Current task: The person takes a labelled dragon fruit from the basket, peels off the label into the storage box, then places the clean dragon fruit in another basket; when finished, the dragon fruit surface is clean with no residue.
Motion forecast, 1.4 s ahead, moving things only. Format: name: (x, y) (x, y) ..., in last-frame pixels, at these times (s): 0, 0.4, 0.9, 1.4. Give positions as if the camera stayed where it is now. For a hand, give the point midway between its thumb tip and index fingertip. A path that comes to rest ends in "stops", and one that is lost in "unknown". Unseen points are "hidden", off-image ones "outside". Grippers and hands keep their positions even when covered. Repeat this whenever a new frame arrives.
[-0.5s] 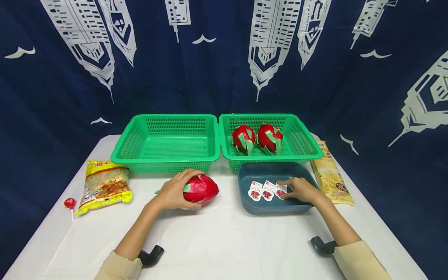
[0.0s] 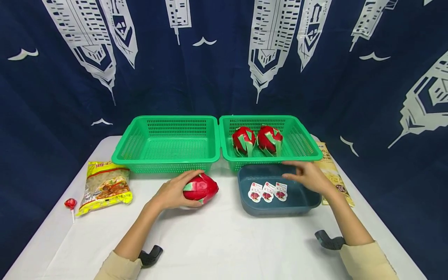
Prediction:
red dragon fruit: (199, 189) (212, 177) (269, 123) (276, 144)
left hand: (207, 188) (221, 176) (274, 122) (283, 140)
right hand: (288, 169) (318, 142) (316, 149) (317, 150)

